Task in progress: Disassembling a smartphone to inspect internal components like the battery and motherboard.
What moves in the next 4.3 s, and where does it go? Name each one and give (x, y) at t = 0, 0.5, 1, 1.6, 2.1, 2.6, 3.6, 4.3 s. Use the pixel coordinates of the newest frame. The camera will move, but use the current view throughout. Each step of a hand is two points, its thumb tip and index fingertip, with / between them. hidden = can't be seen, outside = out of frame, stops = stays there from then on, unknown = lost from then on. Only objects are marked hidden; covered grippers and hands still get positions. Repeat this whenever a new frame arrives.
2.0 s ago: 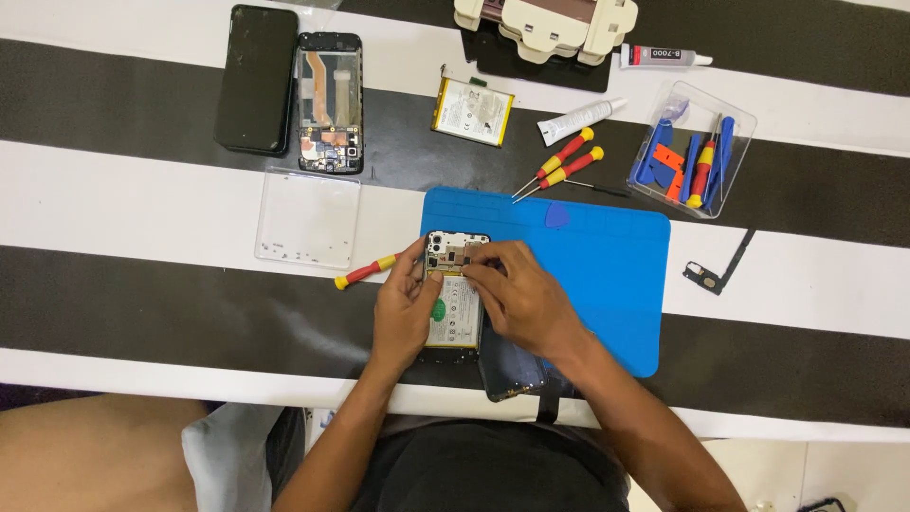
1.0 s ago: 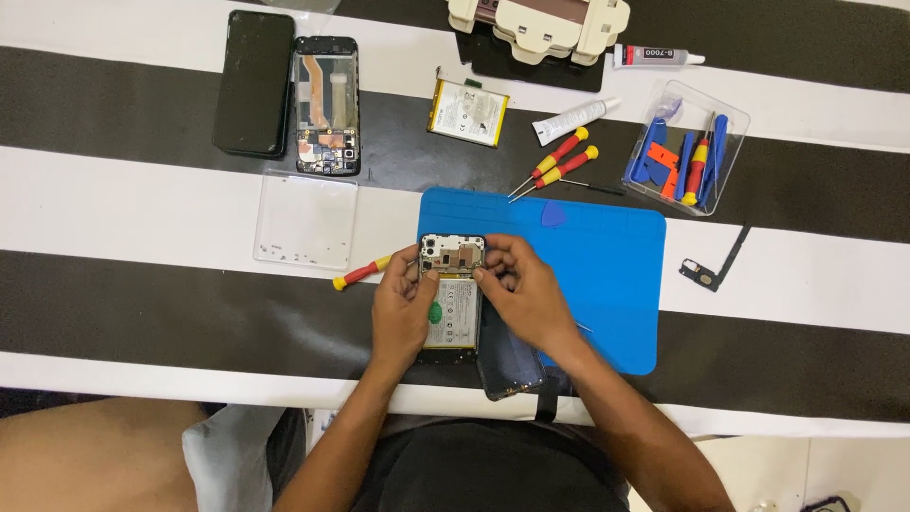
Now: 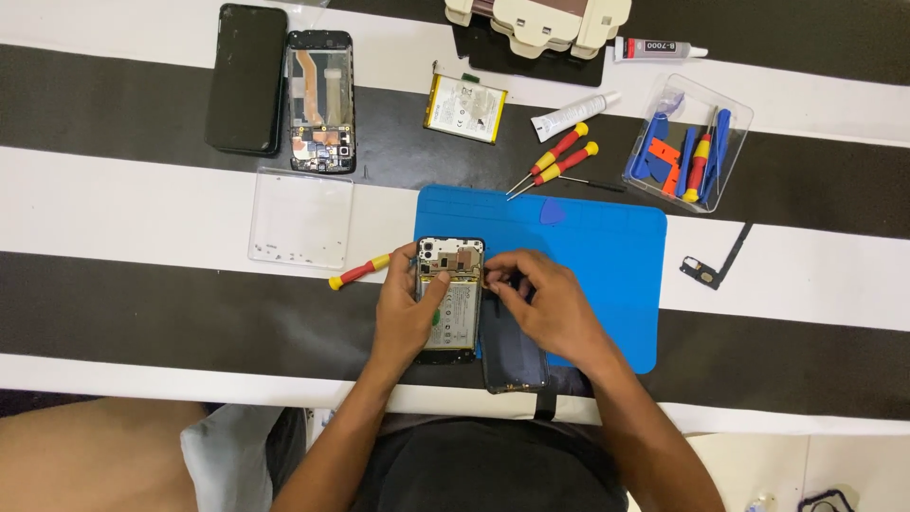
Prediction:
detached dark phone panel: (510, 330) (510, 312) (510, 313) (508, 310) (509, 313) (509, 340) stops
left hand: (442, 273)/(434, 247) (440, 274)/(432, 247) (428, 275)/(429, 248) (426, 282)/(426, 246) (428, 286)/(427, 244) (432, 274)/(429, 245) (446, 275)/(434, 246) (450, 276)/(440, 251)
right hand: (498, 285)/(487, 261) (536, 289)/(544, 262) (498, 285)/(499, 262) (514, 309)/(539, 287) (482, 279)/(479, 266) (467, 272)/(463, 268) (474, 268)/(481, 231) (484, 281)/(477, 237)

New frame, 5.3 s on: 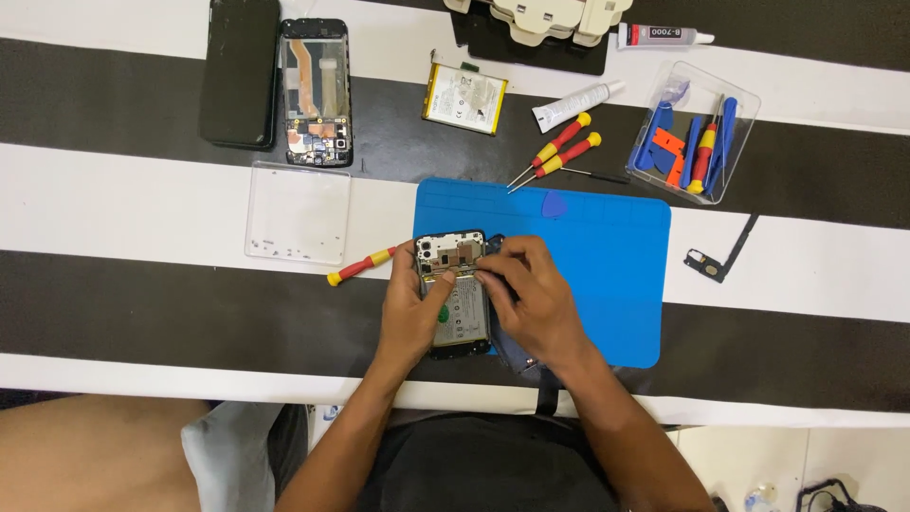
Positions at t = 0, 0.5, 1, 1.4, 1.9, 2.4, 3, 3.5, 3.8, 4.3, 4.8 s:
opened smartphone with exposed battery and green tab: (455, 293) (455, 294) (456, 294) (458, 294) (456, 295) (458, 296) (460, 296) (460, 295) (463, 298) (468, 301) (477, 344)
left hand: (447, 272)/(436, 243) (451, 276)/(439, 244) (450, 281)/(440, 246) (448, 280)/(441, 248) (448, 275)/(442, 249) (447, 277)/(441, 249) (449, 277)/(446, 253) (457, 273)/(446, 251) (464, 275)/(451, 251) (470, 284)/(459, 258) (469, 318)/(453, 276)
right hand: (484, 270)/(480, 263) (479, 267)/(478, 259) (485, 267)/(486, 260) (482, 269)/(485, 260) (494, 269)/(488, 262) (482, 274)/(480, 268) (485, 279)/(490, 255) (492, 268)/(489, 262) (497, 266)/(498, 265) (501, 269)/(500, 268) (518, 313)/(521, 267)

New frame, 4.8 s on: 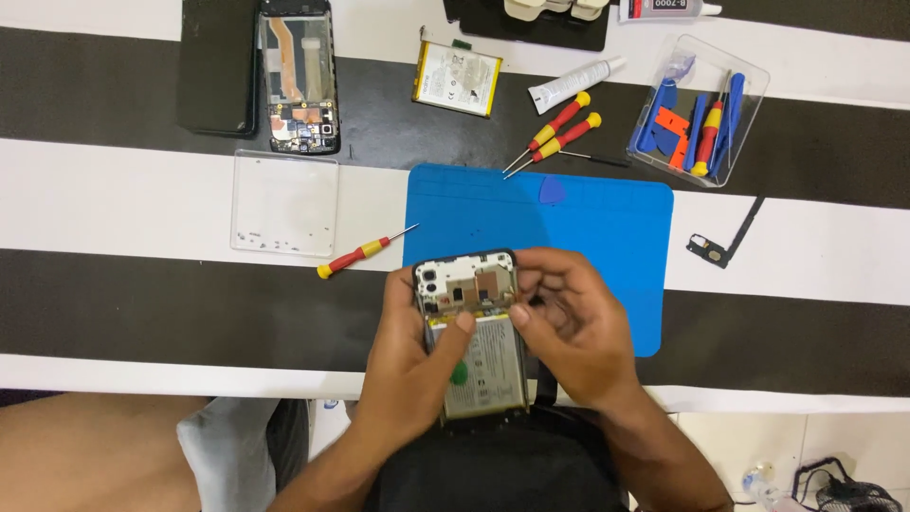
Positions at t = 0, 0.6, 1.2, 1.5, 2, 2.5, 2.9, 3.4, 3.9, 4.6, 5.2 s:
opened smartphone with exposed battery and green tab: (473, 338) (483, 360) (478, 352) (468, 342) (475, 352) (475, 357) (474, 359) (473, 362) (473, 366) (472, 361) (476, 359)
left hand: (464, 313)/(448, 269) (478, 341)/(460, 292) (475, 343)/(457, 296) (466, 331)/(445, 288) (475, 347)/(451, 293) (477, 358)/(452, 302) (475, 357)/(449, 299) (473, 353)/(451, 302) (474, 358)/(450, 304) (471, 355)/(449, 304) (475, 333)/(453, 303)
right hand: (516, 306)/(518, 258) (536, 338)/(540, 318) (527, 324)/(527, 328) (521, 330)/(507, 305) (516, 339)/(519, 321) (512, 344)/(519, 324) (517, 333)/(518, 316) (523, 338)/(519, 319) (523, 346)/(525, 326) (522, 331)/(529, 304) (529, 323)/(517, 296)

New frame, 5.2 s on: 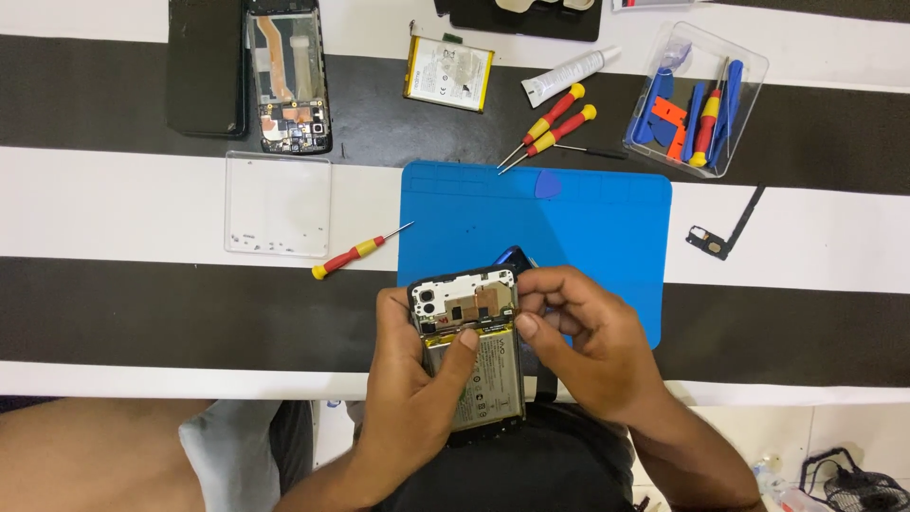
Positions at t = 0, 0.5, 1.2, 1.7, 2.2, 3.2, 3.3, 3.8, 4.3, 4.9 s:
opened smartphone with exposed battery and green tab: (469, 357) (472, 355) (475, 359) (476, 361) (476, 361) (477, 356) (478, 355) (488, 359) (488, 365) (454, 335)
left hand: (467, 331)/(445, 301) (461, 325)/(446, 312) (468, 331)/(450, 307) (472, 336)/(448, 317) (477, 335)/(448, 313) (479, 329)/(450, 317) (479, 329)/(449, 312) (467, 337)/(453, 310) (468, 336)/(455, 314) (433, 313)/(420, 297)
right hand: (523, 320)/(511, 293) (530, 302)/(515, 309) (514, 319)/(523, 310) (526, 316)/(530, 310) (528, 313)/(528, 308) (520, 310)/(516, 305) (515, 321)/(509, 302) (532, 312)/(524, 301) (537, 323)/(519, 306) (580, 248)/(582, 224)

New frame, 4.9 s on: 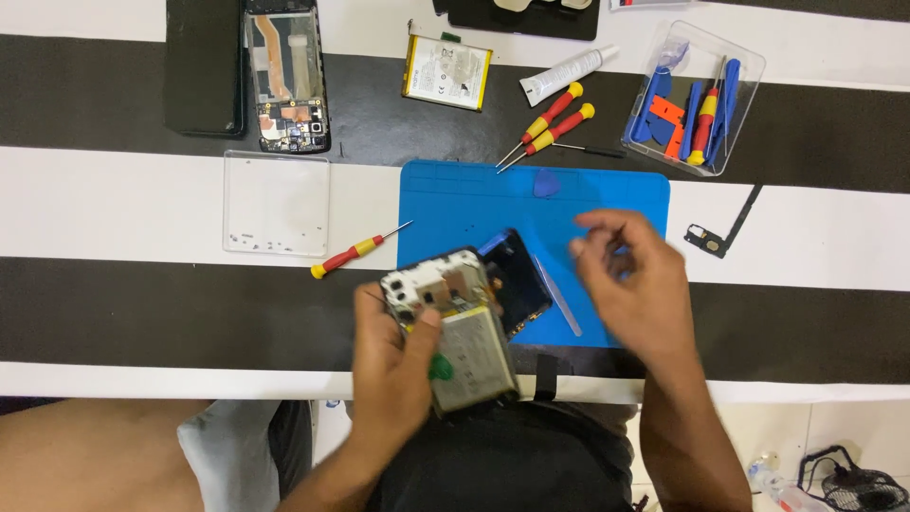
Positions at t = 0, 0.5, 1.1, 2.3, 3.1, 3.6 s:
opened smartphone with exposed battery and green tab: (452, 334) (426, 303) (444, 331) (446, 334) (462, 336) (465, 337)
metal tweezers: (556, 296) (552, 277) (530, 285) hidden (576, 243) (576, 243)
left hand: (431, 312)/(418, 296) (411, 279)/(401, 260) (428, 295)/(415, 252) (430, 306)/(422, 279) (449, 322)/(440, 275) (451, 335)/(447, 279)
right hand: (578, 248)/(579, 223) (552, 289)/(559, 280) (528, 289)/(513, 277) (558, 270)/(562, 253) (507, 311)/(505, 293) (499, 317)/(492, 298)

